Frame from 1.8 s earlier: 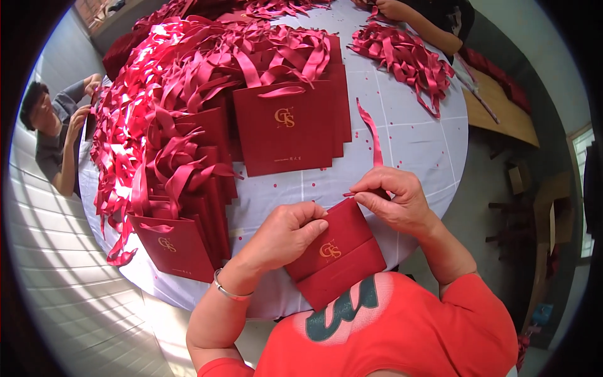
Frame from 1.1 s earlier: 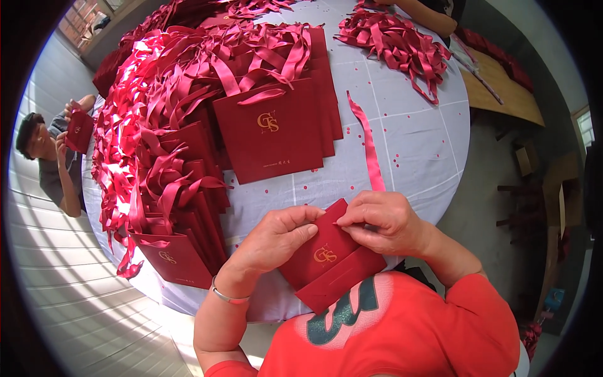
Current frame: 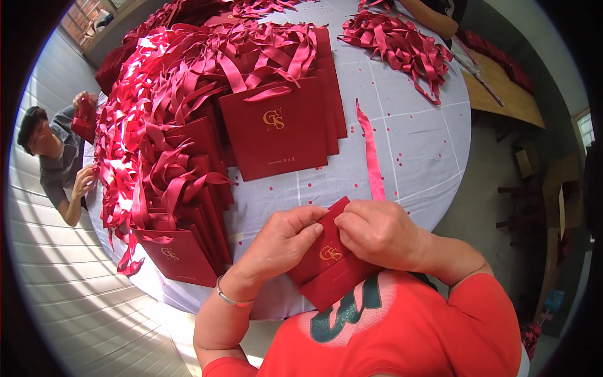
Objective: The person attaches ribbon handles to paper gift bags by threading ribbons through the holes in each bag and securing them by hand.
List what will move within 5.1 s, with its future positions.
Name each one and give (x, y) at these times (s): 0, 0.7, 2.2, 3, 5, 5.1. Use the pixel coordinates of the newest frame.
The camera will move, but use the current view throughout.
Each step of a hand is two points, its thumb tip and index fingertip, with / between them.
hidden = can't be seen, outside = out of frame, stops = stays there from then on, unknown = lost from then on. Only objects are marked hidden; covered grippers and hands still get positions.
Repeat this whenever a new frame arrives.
pink-red satin ribbon: (375, 174) (371, 165) (339, 198) (388, 210) (326, 200) (326, 200)
left hand: (321, 226)/(332, 218) (329, 229)/(333, 215) (332, 225)/(320, 221) (333, 220)/(326, 217) (296, 235)/(308, 231) (297, 236)/(309, 232)
right hand: (346, 227)/(344, 224) (342, 225)/(341, 213) (345, 147)/(356, 156) (439, 117)/(433, 133) (339, 219)/(340, 212) (340, 218)/(341, 211)

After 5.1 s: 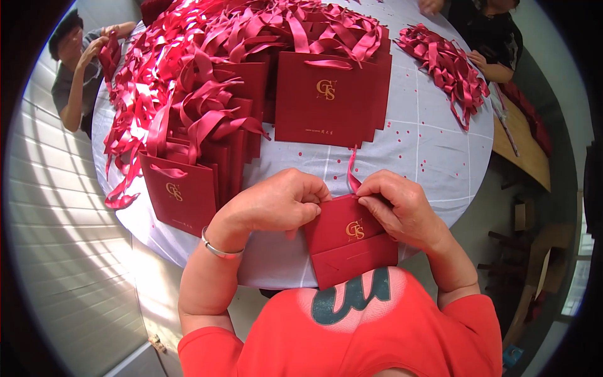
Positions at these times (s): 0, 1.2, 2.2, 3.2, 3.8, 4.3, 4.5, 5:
small red paper gift bag with gold logo: (351, 241) (345, 244) (355, 244) (359, 239) (362, 243) (362, 243) (366, 243) (361, 241)
pink-red satin ribbon: (353, 180) (354, 179) (352, 224) (366, 209) (368, 256) (364, 263) (372, 249) (359, 227)
left hand: (313, 208)/(324, 208) (320, 207)/(328, 209) (323, 210)/(331, 204) (326, 222)/(332, 216) (325, 221)/(340, 223) (324, 222)/(337, 224) (331, 230)/(337, 229) (327, 221)/(332, 215)
right hand: (361, 201)/(365, 194) (341, 214)/(344, 212) (351, 210)/(342, 191) (392, 224)/(394, 218) (342, 201)/(331, 194) (338, 213)/(323, 204) (338, 195)/(331, 183) (372, 170)/(373, 169)

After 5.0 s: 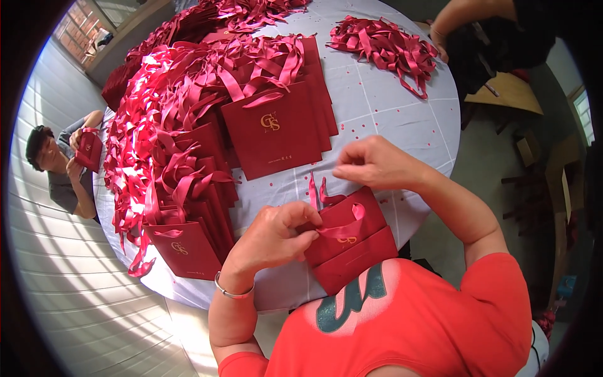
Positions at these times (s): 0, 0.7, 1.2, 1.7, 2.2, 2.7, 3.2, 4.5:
small red paper gift bag with gold logo: (350, 241) (330, 257) (325, 257) (319, 257) (320, 257) (319, 255) (320, 255) (353, 259)
pink-red satin ribbon: (343, 230) (333, 244) (326, 242) (325, 245) (326, 247) (325, 227) (327, 226) (326, 218)
left hand: (313, 233)/(315, 227) (301, 214)/(308, 210) (302, 234)/(306, 213) (326, 237)/(289, 205) (330, 239)/(288, 206) (325, 247)/(290, 206) (325, 244)/(297, 205) (325, 252)/(320, 228)
right hand: (338, 175)/(342, 173) (367, 223)/(367, 222) (352, 185)/(345, 174) (346, 184)/(346, 180) (348, 189)/(347, 183) (353, 168)/(353, 163) (354, 161)/(349, 164) (348, 173)/(350, 165)

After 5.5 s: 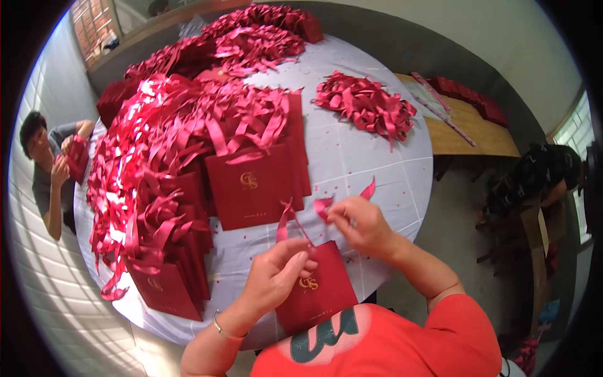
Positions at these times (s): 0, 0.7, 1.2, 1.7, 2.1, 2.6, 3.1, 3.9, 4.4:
pink-red satin ribbon: (284, 226) (282, 224) (279, 231) (285, 229) (283, 228) (286, 225) (285, 226) (287, 230) (290, 237)
pink-red satin ribbon: (328, 205) (328, 249) (315, 249) (348, 220) (346, 223) (347, 224) (347, 218) (370, 272) (368, 280)
left hand: (302, 251)/(309, 248) (292, 240)/(302, 241) (305, 253)/(303, 245) (297, 255)/(298, 249) (303, 258)/(305, 249) (303, 259)/(302, 248) (305, 260)/(302, 250) (310, 265)/(312, 256) (312, 269)/(311, 261)
right hand: (332, 219)/(332, 215) (319, 250)/(317, 241) (302, 216)/(299, 221) (330, 256)/(324, 250) (330, 257)/(327, 252) (326, 261)/(327, 257) (321, 259)/(324, 250) (315, 255)/(331, 251) (312, 264)/(324, 261)

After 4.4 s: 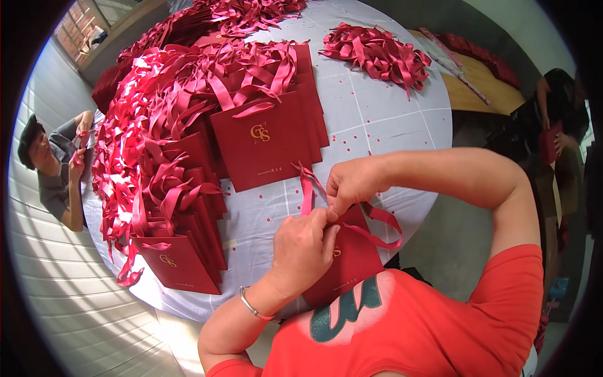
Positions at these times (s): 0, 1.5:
pink-red satin ribbon: (394, 238) (365, 225)
right hand: (333, 223)/(346, 218) (378, 230)/(371, 210)

